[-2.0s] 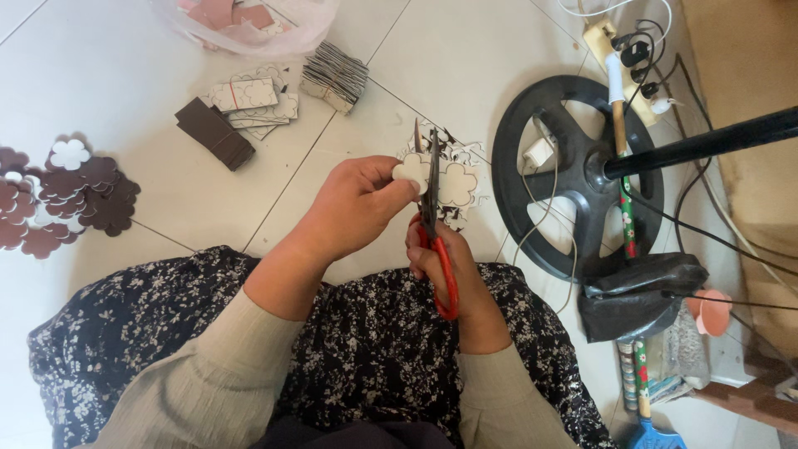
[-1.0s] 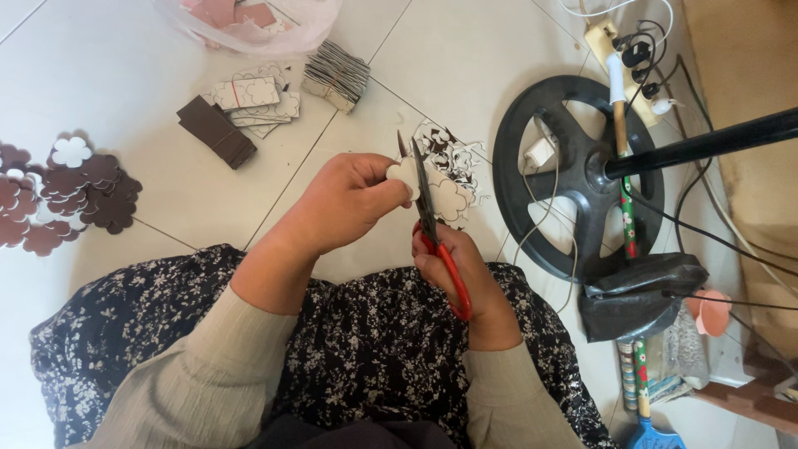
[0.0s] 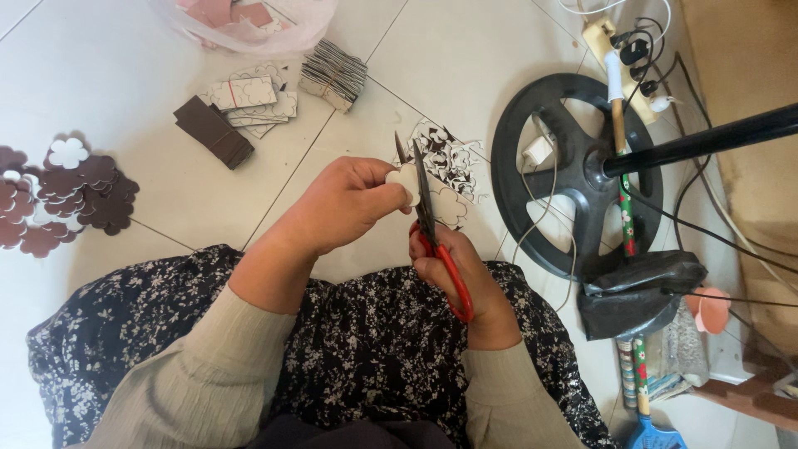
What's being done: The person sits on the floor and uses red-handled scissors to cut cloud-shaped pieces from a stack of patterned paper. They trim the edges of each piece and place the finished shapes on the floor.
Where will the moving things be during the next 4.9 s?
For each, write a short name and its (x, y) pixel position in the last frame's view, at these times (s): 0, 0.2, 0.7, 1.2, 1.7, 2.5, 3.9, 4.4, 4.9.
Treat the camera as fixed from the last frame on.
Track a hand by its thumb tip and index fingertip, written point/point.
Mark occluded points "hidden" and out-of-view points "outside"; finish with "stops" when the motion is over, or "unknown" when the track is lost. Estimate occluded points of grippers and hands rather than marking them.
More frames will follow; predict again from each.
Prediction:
red-handled scissors: (425, 221) (428, 219) (427, 219) (436, 224) (444, 224) (446, 226) (450, 234) (452, 233) (442, 229)
white flower-shaped cutout: (403, 183) (403, 181) (412, 190) (427, 200) (438, 202) (439, 201) (445, 211) (437, 210) (427, 205)
paper piece with flower outline and brown back: (449, 206) (450, 201) (455, 194) (467, 172) (467, 165) (476, 169) (484, 175) (476, 182) (465, 183)
left hand: (403, 195)/(406, 207) (403, 191)/(403, 199) (407, 188)/(401, 178) (423, 197)/(415, 191) (436, 204)/(432, 196) (438, 200)/(438, 192) (445, 203)/(446, 206) (435, 201)/(436, 201) (428, 194)/(423, 203)
right hand: (417, 265)/(415, 254) (418, 263)/(418, 255) (415, 261)/(411, 253) (415, 253)/(411, 229) (421, 250)/(418, 227) (424, 253)/(421, 230) (427, 255)/(426, 237) (431, 258)/(429, 242) (421, 261)/(424, 247)

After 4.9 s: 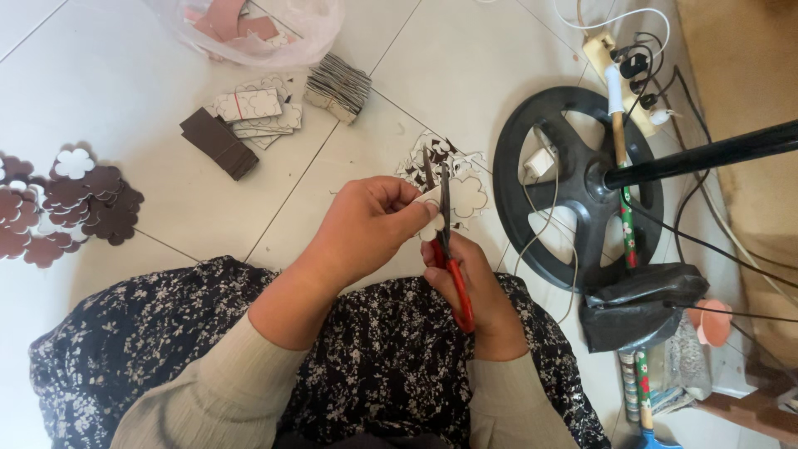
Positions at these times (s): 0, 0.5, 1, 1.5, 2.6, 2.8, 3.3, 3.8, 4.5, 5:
red-handled scissors: (444, 241) (445, 238) (434, 234) (443, 234) (435, 228) stops
white flower-shaped cutout: (430, 217) (430, 216) (415, 216) (421, 197) (414, 188) (409, 188) (425, 177) (425, 183) (428, 183) (413, 189)
paper piece with flower outline and brown back: (468, 196) (469, 193) (452, 211) (469, 197) (456, 214) hidden hidden hidden hidden hidden
left hand: (431, 207)/(426, 216) (431, 203)/(430, 210) (414, 209)/(406, 215) (432, 207)/(433, 203) (418, 197)/(413, 199) (412, 199)/(407, 201) (430, 193)/(426, 199) (427, 195)/(430, 200) (430, 195)/(434, 198) (414, 200)/(407, 209)
right hand: (423, 272)/(426, 259) (423, 268)/(423, 259) (419, 275)/(425, 265) (422, 259)/(423, 250) (418, 262)/(420, 256) (418, 264)/(419, 259) (422, 256)/(427, 259) (419, 258)/(417, 253) (422, 257)/(422, 254) (420, 263)/(421, 256)

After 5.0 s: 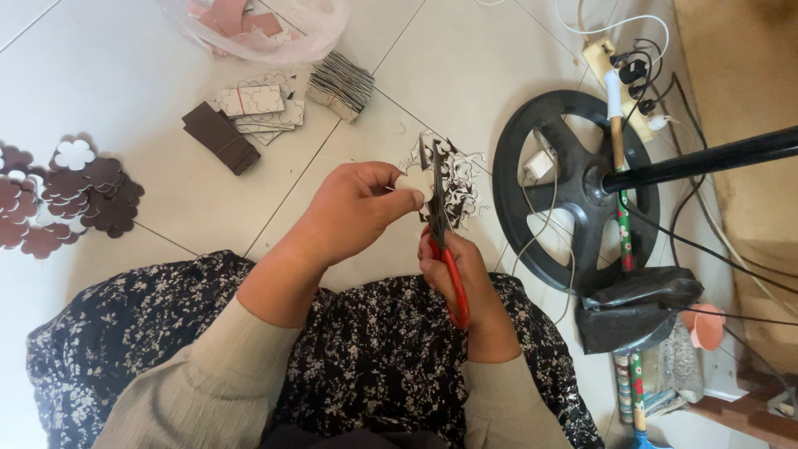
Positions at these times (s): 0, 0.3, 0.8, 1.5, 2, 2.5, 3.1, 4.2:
red-handled scissors: (438, 224) (435, 223) (426, 229) (426, 228) (431, 228) (457, 193) (462, 221) (471, 233)
white flower-shaped cutout: (414, 187) (410, 186) (401, 193) (400, 194) (406, 187) (438, 146) (460, 190) (466, 210)
left hand: (415, 198)/(408, 207) (414, 198)/(407, 207) (402, 206)/(394, 211) (401, 208)/(399, 213) (409, 187)/(406, 183) (441, 146)/(435, 133) (460, 186)/(456, 176) (467, 206)/(462, 199)
right hand: (420, 261)/(420, 255) (424, 265)/(425, 258) (414, 274)/(420, 265) (420, 273)/(424, 268) (419, 268)/(422, 262) (443, 252)/(436, 238) (443, 266)/(433, 235) (445, 271)/(442, 250)

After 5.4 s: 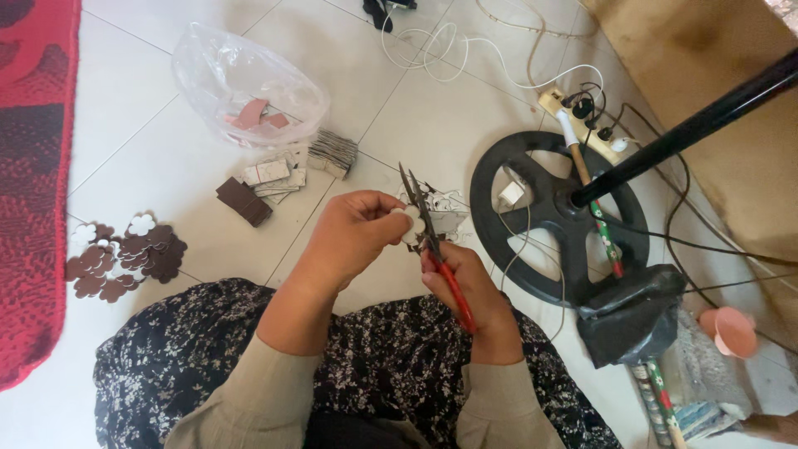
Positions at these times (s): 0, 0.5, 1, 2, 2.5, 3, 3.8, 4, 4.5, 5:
red-handled scissors: (433, 244) (441, 240) (490, 220) (480, 224) (514, 228) (462, 226) (457, 222) (442, 227) (413, 240) (414, 243)
white flower-shaped cutout: (408, 223) (378, 221) (355, 220) hidden hidden hidden hidden hidden hidden hidden
paper piece with flower outline and brown back: (448, 224) (392, 265) (392, 265) (392, 265) (389, 260) (410, 236) (413, 217) (404, 229) (383, 196) (388, 197)
left hand: (407, 220)/(407, 214) (397, 205)/(404, 212) (356, 210)/(361, 198) (208, 239)/(192, 229) (383, 273)/(373, 257) (395, 244)/(393, 238) (393, 239)/(397, 228) (390, 238)/(390, 216) (378, 209)/(369, 206) (396, 210)/(389, 209)
right hand: (423, 280)/(429, 274) (430, 268)/(433, 267) (470, 233)/(469, 244) (460, 232)/(462, 243) (492, 237)/(488, 251) (439, 235)/(438, 252) (415, 242)/(436, 246) (408, 250)/(427, 250) (392, 254)/(396, 260) (399, 254)/(397, 260)

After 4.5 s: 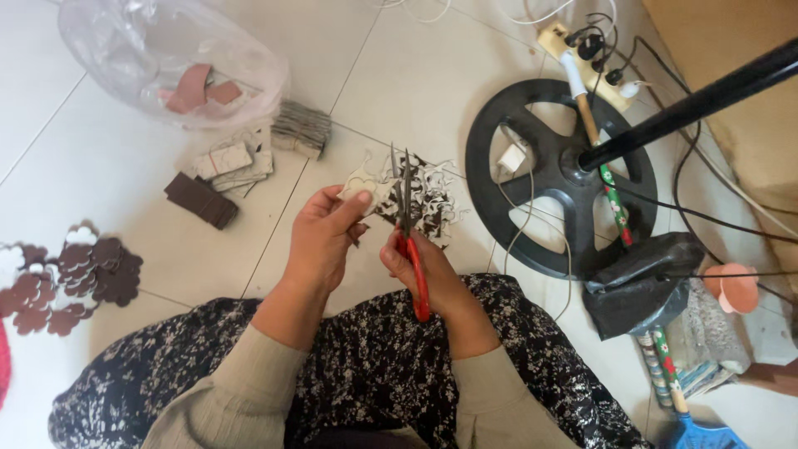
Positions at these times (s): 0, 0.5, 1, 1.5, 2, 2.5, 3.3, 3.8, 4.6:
red-handled scissors: (405, 228) (406, 232) (406, 233) (407, 232) (409, 231) (409, 231) (410, 238) (405, 243) (405, 245)
paper piece with flower outline and brown back: (367, 190) (373, 194) (373, 195) (371, 194) (370, 194) (367, 195) (358, 202) (352, 210) (361, 218)
left hand: (362, 196)/(352, 191) (384, 198)/(375, 195) (386, 198)/(377, 198) (385, 197)/(375, 197) (384, 193)/(369, 194) (382, 193)/(370, 191) (377, 202)/(360, 183) (369, 206)/(345, 194) (379, 218)/(354, 205)
right hand: (383, 249)/(388, 250) (391, 248)/(388, 250) (390, 245)/(386, 254) (395, 243)/(387, 253) (396, 245)/(396, 258) (398, 247)/(399, 261) (401, 258)/(403, 268) (397, 265)/(409, 278) (399, 271)/(405, 277)

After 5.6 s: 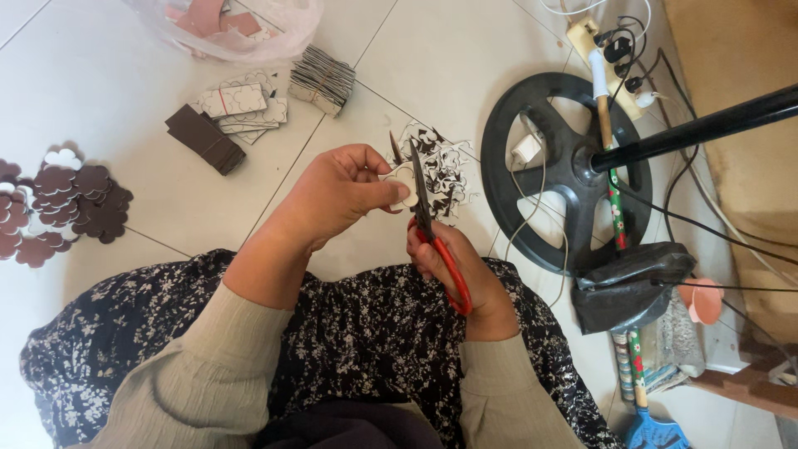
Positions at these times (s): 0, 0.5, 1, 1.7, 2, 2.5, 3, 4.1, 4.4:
red-handled scissors: (423, 220) (431, 220) (442, 227) (444, 226) (443, 226) (441, 224) (432, 220) (435, 215) (433, 208)
paper piece with flower outline and brown back: (401, 186) (415, 188) (430, 197) (426, 194) (424, 193) (420, 194) (408, 196) (402, 175) (407, 160)
left hand: (401, 190)/(390, 183) (411, 190)/(402, 188) (431, 202)/(430, 207) (430, 204)/(426, 201) (428, 192)/(426, 198) (422, 192)/(421, 197) (408, 195)/(405, 200) (411, 189)/(411, 189) (415, 167)/(407, 186)
right hand: (419, 246)/(413, 253) (430, 244)/(411, 248) (439, 246)/(411, 236) (431, 239)/(422, 239) (431, 237)/(422, 241) (429, 238)/(422, 244) (423, 247)/(424, 252) (420, 240)/(424, 248) (418, 226)/(415, 236)

